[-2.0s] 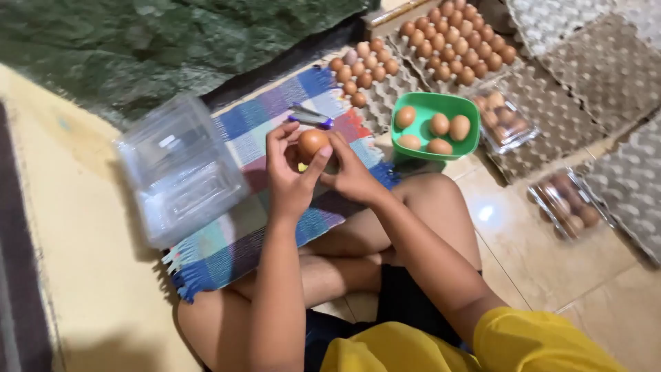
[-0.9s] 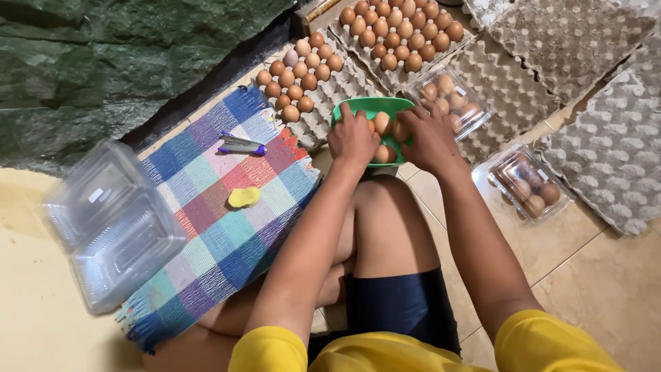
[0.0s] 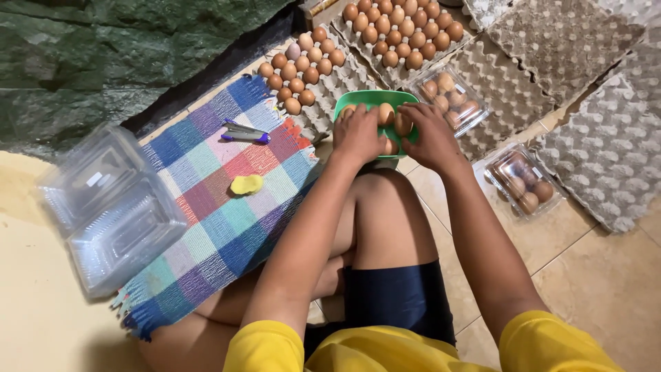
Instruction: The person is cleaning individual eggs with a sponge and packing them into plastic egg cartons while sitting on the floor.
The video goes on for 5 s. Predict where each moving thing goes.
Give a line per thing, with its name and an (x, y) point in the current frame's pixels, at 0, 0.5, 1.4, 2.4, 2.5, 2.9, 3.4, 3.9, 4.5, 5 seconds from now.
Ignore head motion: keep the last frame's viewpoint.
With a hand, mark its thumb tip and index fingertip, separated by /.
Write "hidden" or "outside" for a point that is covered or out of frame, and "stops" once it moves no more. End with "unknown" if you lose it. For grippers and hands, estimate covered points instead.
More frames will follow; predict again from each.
dark brown egg: hidden hidden hidden (371, 124) (371, 124) (371, 124) hidden hidden (184, 166) (82, 255)
brown egg: (388, 146) (386, 138) (381, 124) (123, 209) (123, 210) (114, 231) stops
brown egg: (403, 123) (399, 121) (406, 120) (150, 194) (152, 195) (140, 204) stops
brown egg: (385, 114) (385, 114) (385, 114) (385, 114) (385, 114) (385, 114) hidden hidden (257, 122) (130, 217)
left hand: (384, 137)/(376, 120) (392, 150)/(393, 134) (389, 135)/(379, 114) (137, 208)/(127, 214) (137, 207)/(126, 214) (259, 149)/(243, 141) (380, 134)/(380, 109) (378, 129)/(378, 111) (209, 180)/(174, 151) (106, 266)/(77, 245)
right hand: (405, 143)/(398, 110) (405, 138)/(396, 114) (408, 129)/(406, 108) (166, 202)/(146, 184) (167, 205)/(145, 184) (268, 109)/(259, 94) (391, 118)/(392, 114) (399, 119)/(400, 112) (266, 132)/(254, 105) (147, 229)/(119, 213)

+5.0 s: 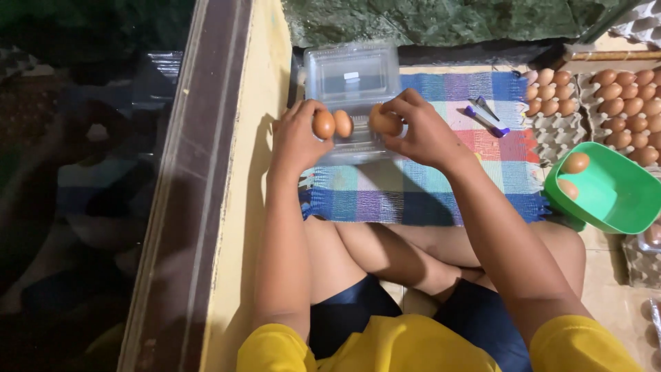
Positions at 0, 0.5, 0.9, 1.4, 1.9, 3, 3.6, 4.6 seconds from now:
brown egg: (385, 121) (379, 131) (381, 136) stops
pale brown egg: (566, 189) (566, 189) (566, 189) hidden hidden (566, 184) (448, 110) (326, 148)
brown egg: (575, 162) (575, 162) (575, 162) hidden hidden (588, 179) (523, 116) (353, 145)
left hand: (327, 144)/(324, 114) (331, 144)/(332, 115) (334, 146)/(331, 105) (530, 170)/(532, 147) (561, 196)/(557, 184) (557, 194)/(560, 164) (456, 119)/(445, 105) (329, 157)/(327, 137)
right hand: (390, 138)/(384, 113) (383, 145)/(377, 124) (378, 142)/(375, 126) (576, 136)/(577, 122) (573, 174)/(573, 155) (574, 188)/(591, 175) (518, 131)/(528, 100) (355, 154)/(351, 133)

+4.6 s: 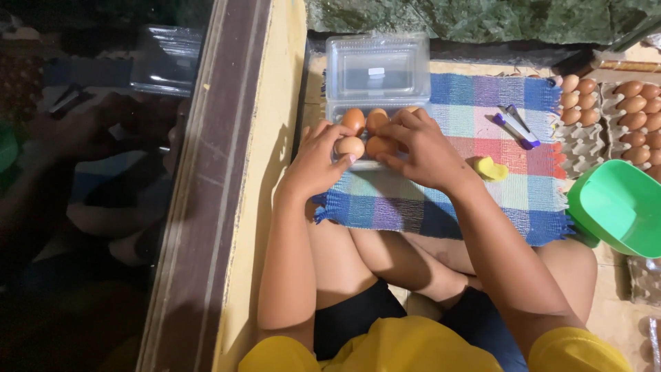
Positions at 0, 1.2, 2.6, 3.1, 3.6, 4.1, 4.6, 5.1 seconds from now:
clear plastic egg carton: (377, 100) (380, 111) (378, 135) (377, 134) (376, 134) (379, 132) (379, 139) (382, 145)
dark brown egg: (353, 120) (353, 120) (353, 120) (353, 120) (353, 120) (353, 119) (351, 128) (353, 135)
brown egg: (408, 113) (408, 113) (408, 113) (408, 113) (408, 113) (407, 118) (405, 121) (408, 126)
pale brown egg: (350, 148) (350, 147) (350, 147) (350, 147) (350, 147) (352, 149) (354, 156) (356, 163)
brown egg: (380, 147) (382, 147) (382, 147) (382, 147) (382, 147) (385, 146) (386, 151) (388, 157)
left hand: (353, 158)/(352, 136) (333, 80)/(329, 84) (328, 118)/(327, 107) (327, 103)/(332, 103) (322, 102)/(329, 102) (325, 117)/(322, 101) (324, 129)/(320, 125) (329, 143)/(324, 143)
right hand: (382, 157)/(380, 134) (435, 74)/(446, 75) (436, 127)/(430, 121) (421, 115)/(422, 100) (431, 97)/(422, 102) (433, 109)/(431, 93) (433, 121)/(437, 101) (433, 125)/(440, 111)

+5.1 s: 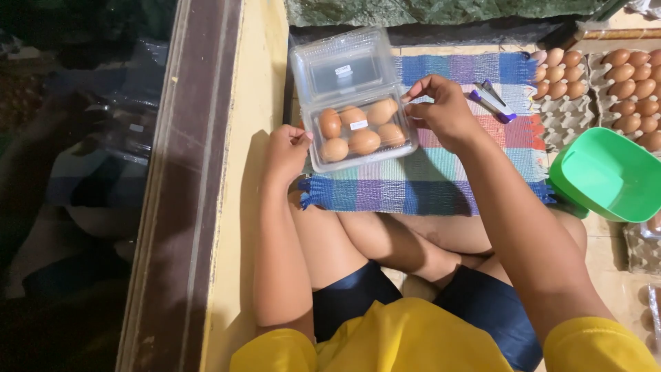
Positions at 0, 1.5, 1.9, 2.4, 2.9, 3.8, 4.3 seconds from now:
clear plastic egg carton: (360, 131) (445, 173) (458, 162) stops
dark brown egg: (329, 123) (416, 158) (431, 149) stops
brown egg: (353, 118) (442, 158) (457, 148) stops
brown egg: (381, 111) (473, 158) (489, 147) stops
brown egg: (389, 134) (477, 182) (493, 170) stops
pale brown egg: (334, 150) (417, 184) (432, 175) stops
brown egg: (364, 142) (451, 183) (466, 173) stops
purple and silver stapler: (492, 103) (492, 103) (492, 103) (492, 103) (493, 92) (469, 224) (466, 213)
left hand: (308, 132)/(304, 134) (392, 165)/(389, 164) (408, 163)/(392, 161) (454, 194)/(446, 199) (451, 198)/(451, 204) (455, 197)/(448, 217) (455, 197)/(449, 213)
right hand: (406, 107)/(412, 93) (496, 161)/(498, 151) (511, 154)/(510, 140) (513, 154)/(514, 140) (489, 99)/(500, 96) (479, 216)/(462, 225) (468, 196)/(448, 206)

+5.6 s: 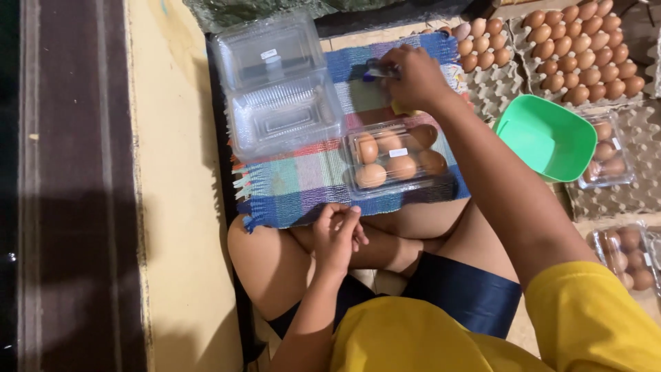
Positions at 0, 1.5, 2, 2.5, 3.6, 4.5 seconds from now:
clear plastic egg carton: (398, 156) (607, 299) (656, 257) (647, 258) (637, 254) (637, 254)
dark brown egg: (367, 148) (584, 267) (649, 229) (639, 231) hidden hidden
brown egg: (389, 142) (605, 287) (654, 249) (645, 251) hidden hidden
brown egg: (420, 137) (645, 311) outside outside hidden hidden
brown egg: (431, 162) (625, 331) (647, 280) (636, 282) hidden hidden
pale brown egg: (371, 176) (577, 284) (636, 235) (624, 235) hidden hidden
brown egg: (401, 166) (602, 310) (641, 259) (631, 260) hidden hidden
left hand: (357, 209)/(353, 216) (576, 253)/(566, 257) (636, 211)/(625, 215) (620, 212)/(611, 216) (555, 77)/(570, 66) (450, 59)/(445, 56)
right hand: (391, 78)/(382, 65) (632, 334)/(626, 333) (660, 294)/(656, 297) (652, 296)/(647, 297) (615, 89)/(624, 88) (451, 68)/(457, 69)

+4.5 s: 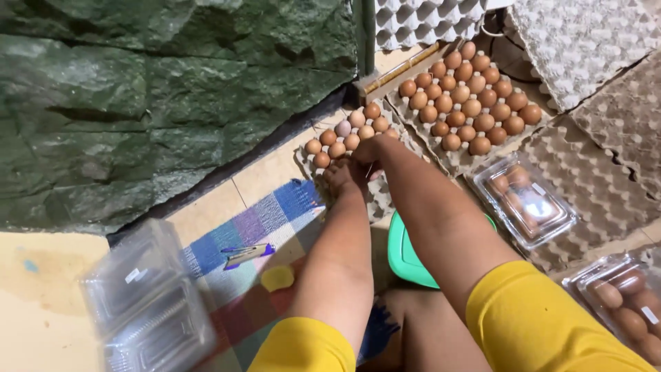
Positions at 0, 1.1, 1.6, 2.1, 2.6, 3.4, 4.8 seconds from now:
brown egg: hidden (297, 271) (260, 334) (263, 334) (273, 343) (270, 346) (278, 352)
small yellow sponge: (277, 277) (277, 277) (284, 275) (277, 277) (281, 325) (287, 334) (292, 314)
left hand: (347, 168)/(344, 161) (303, 287)/(293, 256) (259, 345)/(258, 318) (267, 348)/(256, 313) (281, 359)/(266, 321) (291, 357)/(268, 325) (298, 364)/(270, 333)
right hand: (352, 175)/(362, 166) (315, 225)/(314, 219) (280, 292)/(285, 277) (278, 291)/(288, 288) (285, 342)/(288, 334) (289, 349)/(292, 341) (298, 330)/(301, 322)

